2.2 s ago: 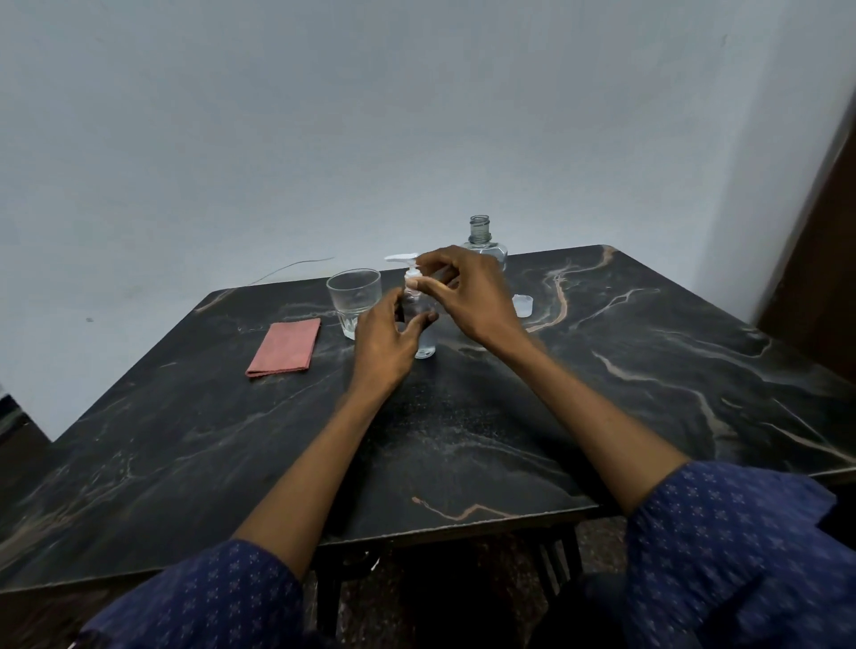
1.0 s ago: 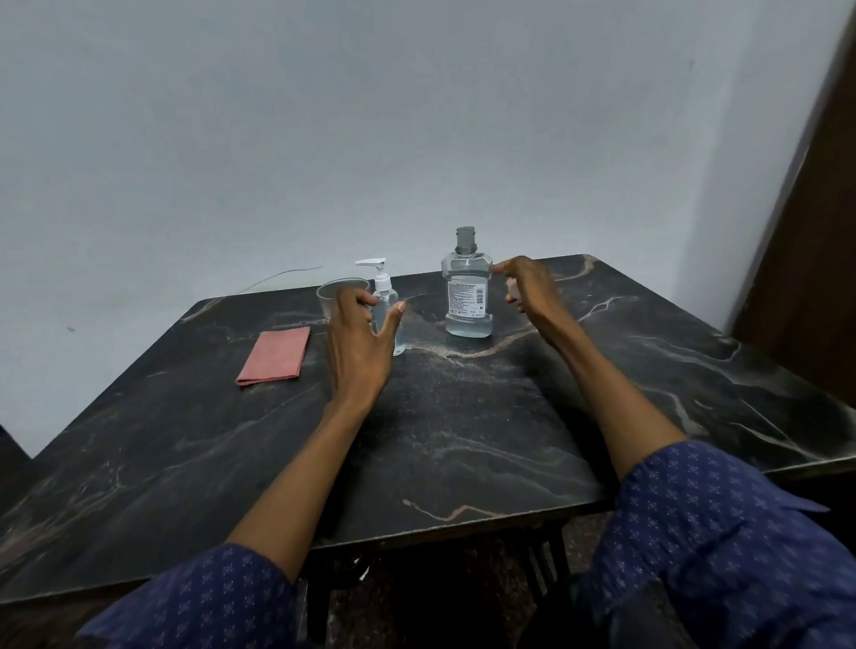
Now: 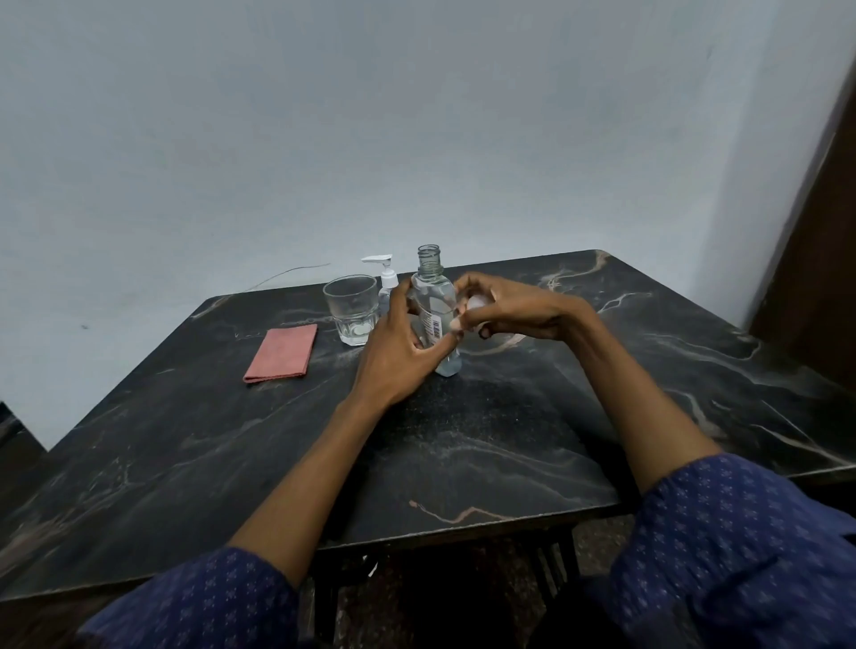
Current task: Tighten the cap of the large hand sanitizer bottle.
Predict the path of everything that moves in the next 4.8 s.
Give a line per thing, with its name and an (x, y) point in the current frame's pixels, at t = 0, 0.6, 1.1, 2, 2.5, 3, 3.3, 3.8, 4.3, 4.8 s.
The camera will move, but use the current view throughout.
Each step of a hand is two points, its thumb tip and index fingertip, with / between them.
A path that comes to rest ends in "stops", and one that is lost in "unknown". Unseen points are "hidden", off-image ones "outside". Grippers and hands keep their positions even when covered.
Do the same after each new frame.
large Listerine bottle: (436, 314) (443, 316) (447, 315) (442, 316) (445, 317) (448, 318) (447, 318) (456, 324) (461, 314) (474, 291)
translucent bottle cap: (476, 305) (461, 232) (446, 247) (437, 253) (443, 255) (442, 257) (436, 258) (439, 260) (455, 253) (473, 237)
left hand: (461, 328)/(407, 274) (461, 327)/(415, 259) (462, 327)/(416, 261) (460, 326)/(415, 266) (461, 328)/(418, 260) (461, 325)/(425, 265) (462, 328)/(432, 279) (459, 333)/(447, 298) (445, 326)/(447, 318) (416, 309)/(405, 316)
right hand: (455, 328)/(457, 307) (464, 231)/(462, 231) (450, 248)/(443, 235) (448, 257)/(441, 237) (441, 259)/(439, 241) (448, 255)/(438, 242) (442, 259)/(432, 246) (439, 262)/(427, 248) (449, 294)/(446, 252) (475, 316)/(483, 274)

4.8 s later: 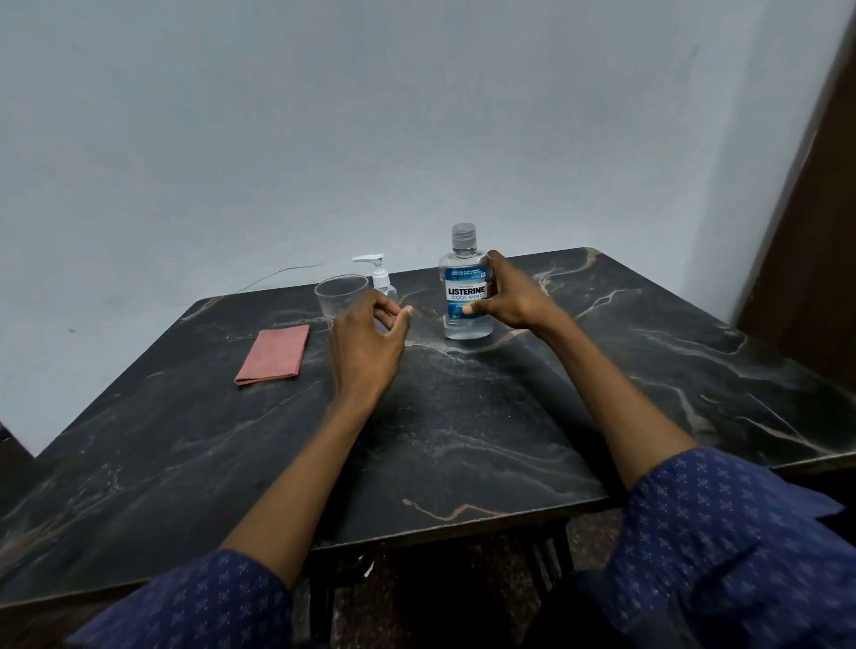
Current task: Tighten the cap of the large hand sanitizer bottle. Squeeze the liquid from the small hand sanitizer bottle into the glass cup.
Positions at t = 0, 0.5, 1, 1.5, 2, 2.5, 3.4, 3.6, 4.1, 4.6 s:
small clear pump bottle: (385, 296) (385, 296) (385, 296) (385, 296) (385, 312) (395, 289) (403, 298) (402, 300) (408, 301) (385, 294)
large Listerine bottle: (465, 289) (493, 289) (505, 286) stops
translucent bottle cap: (464, 236) (495, 234) (506, 234) stops
clear glass cup: (341, 300) (341, 300) (341, 300) (341, 300) (343, 308) (354, 328) (359, 334) stops
left hand: (409, 308)/(397, 314) (398, 317)/(361, 301) (396, 305)/(368, 305) (332, 306)/(313, 301) (361, 313)/(337, 286) (384, 324)/(333, 295) (380, 342)/(370, 307) stops
right hand: (467, 314)/(475, 272) (506, 308)/(505, 276) (567, 253)/(563, 212) (374, 301)/(412, 261) (378, 318)/(391, 262) (386, 285)/(389, 216) (397, 308)/(372, 256) (396, 309)/(373, 265) (397, 303)/(384, 277) (384, 283)/(369, 273)

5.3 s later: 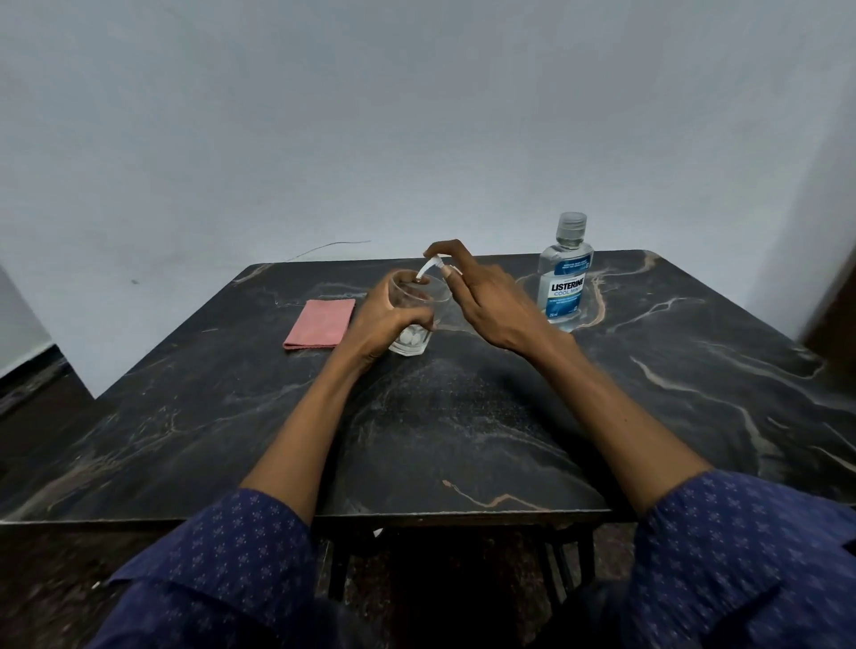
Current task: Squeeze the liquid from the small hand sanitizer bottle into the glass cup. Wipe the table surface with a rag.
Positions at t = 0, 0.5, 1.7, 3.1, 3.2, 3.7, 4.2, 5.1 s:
small clear pump bottle: (451, 274) (446, 269) (445, 274) (469, 304) (458, 300) (442, 295) (458, 282) (459, 281)
clear glass cup: (413, 312) (413, 312) (412, 313) (409, 309) (407, 306) (402, 298) (409, 291) (411, 287)
left hand: (433, 323)/(425, 286) (434, 324)/(426, 288) (431, 322)/(425, 288) (434, 310)/(407, 279) (435, 307)/(401, 276) (423, 314)/(382, 273) (424, 306)/(383, 270) (419, 307)/(370, 267)
right hand: (444, 264)/(434, 251) (444, 261)/(429, 248) (445, 264)/(434, 253) (446, 282)/(462, 272) (445, 279)/(450, 271) (442, 315)/(450, 284) (457, 302)/(466, 276) (466, 311)/(474, 283)

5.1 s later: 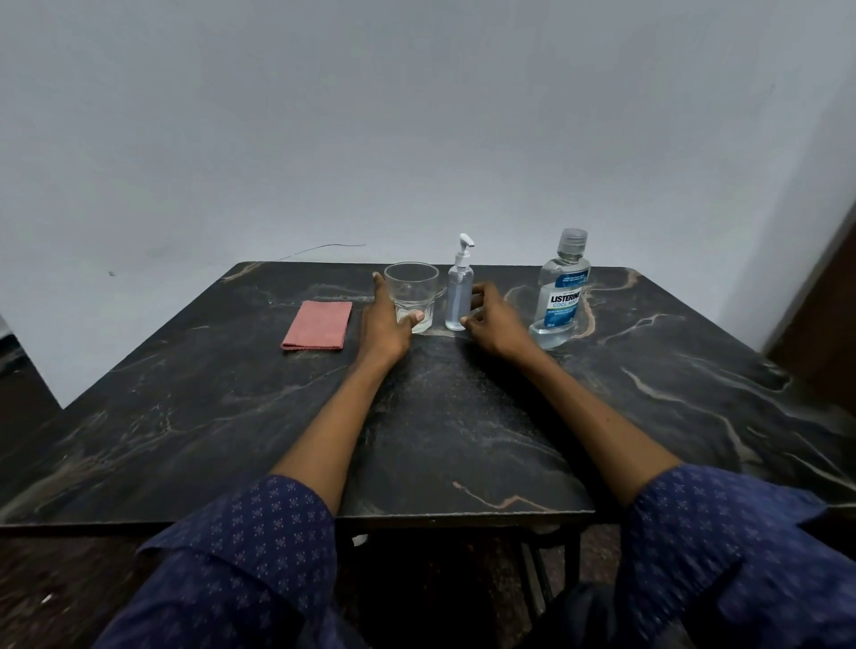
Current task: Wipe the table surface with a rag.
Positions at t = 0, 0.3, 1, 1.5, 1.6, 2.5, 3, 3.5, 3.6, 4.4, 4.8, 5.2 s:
large Listerine bottle: (562, 294) (562, 294) (549, 292) (532, 282) stops
translucent bottle cap: (572, 241) (572, 241) (555, 240) (538, 233) stops
pink rag: (317, 325) (317, 325) (317, 325) (317, 325) (317, 325) (317, 325) (325, 318) (326, 320) (326, 321) (329, 287) (354, 331) (378, 415)
left hand: (419, 314)/(371, 272) (426, 284)/(379, 257) (524, 335)/(530, 312) (506, 335)/(524, 307) (507, 335)/(521, 308) (318, 320)/(297, 312) (338, 331)/(328, 339) (340, 342)/(333, 342) (342, 344)/(336, 343) (307, 279)/(314, 277) (268, 262)/(301, 276) (333, 372)/(347, 365)
right hand: (466, 320)/(473, 293) (476, 343)/(482, 314) (530, 335)/(545, 313) (513, 318)/(535, 317) (515, 319)/(552, 307) (366, 323)/(362, 328) (377, 330)/(365, 331) (375, 332)/(365, 333) (375, 333)/(365, 334) (320, 357)/(341, 296) (360, 292)/(353, 296) (361, 407)/(379, 354)

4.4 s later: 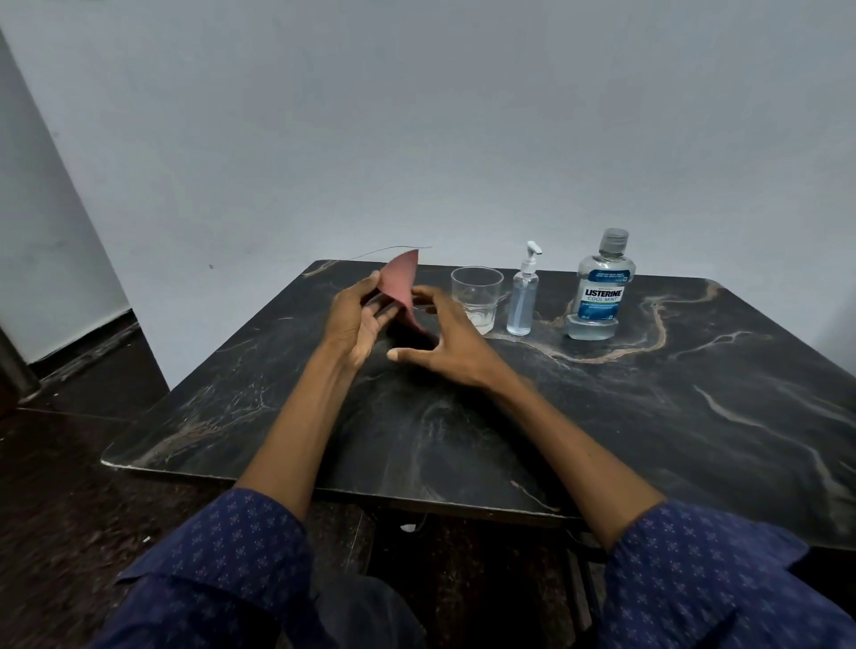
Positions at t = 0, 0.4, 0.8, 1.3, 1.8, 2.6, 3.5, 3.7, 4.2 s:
pink rag: (400, 288) (423, 330) (439, 411) (464, 401) (601, 392) (667, 441) (738, 394) (609, 399) (844, 449)
left hand: (382, 279)/(388, 277) (351, 264)/(378, 277) (401, 366)/(413, 361) (422, 371)/(413, 353) (424, 365)/(414, 359) (476, 381)/(458, 391) (551, 396)/(529, 366) (544, 395)/(526, 366) (542, 395)/(528, 366)
right hand: (391, 352)/(412, 297) (431, 294)/(424, 298) (426, 401)/(444, 353) (442, 398)/(451, 366) (567, 388)/(590, 361) (639, 433)/(647, 398) (700, 381)/(717, 361) (584, 396)/(584, 364) (793, 429)/(823, 409)

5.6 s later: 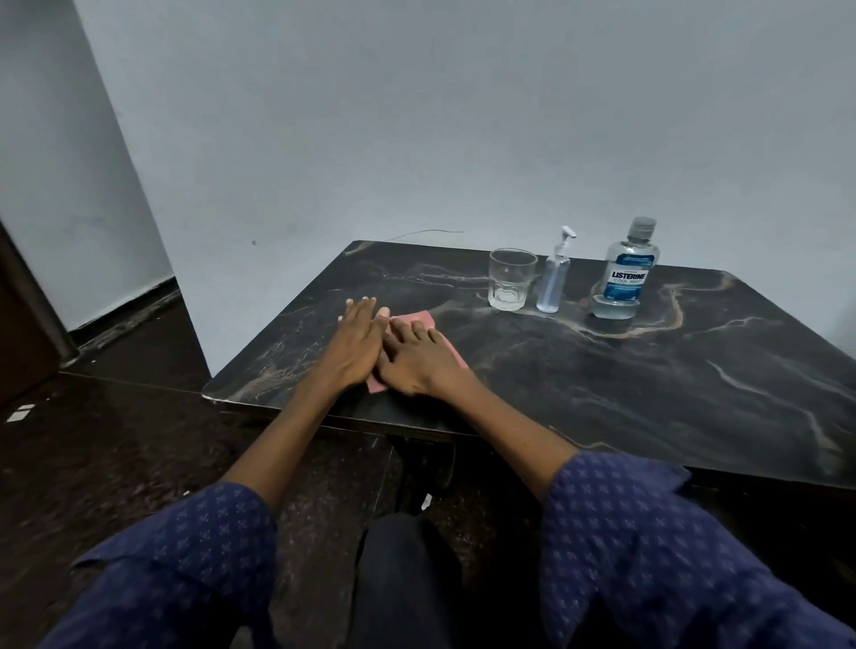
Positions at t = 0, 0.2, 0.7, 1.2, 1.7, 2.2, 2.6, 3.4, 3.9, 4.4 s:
pink rag: (413, 348) (477, 353) (516, 385) (535, 365) (655, 373) (630, 408) (667, 364) (501, 365) (500, 324) (455, 300)
left hand: (379, 314)/(370, 301) (396, 322)/(384, 308) (452, 322)/(443, 325) (471, 341)/(455, 327) (474, 341)/(459, 331) (472, 338)/(463, 334) (474, 339)/(463, 337) (480, 360)/(475, 346) (489, 314)/(480, 316) (443, 320)/(447, 289)
right hand: (377, 351)/(383, 325) (451, 353)/(458, 327) (483, 385)/(482, 352) (503, 362)/(509, 336) (618, 360)/(641, 343) (593, 396)/(602, 367) (630, 351)/(650, 336) (517, 363)/(515, 351) (522, 320)/(530, 296) (475, 321)/(473, 306)

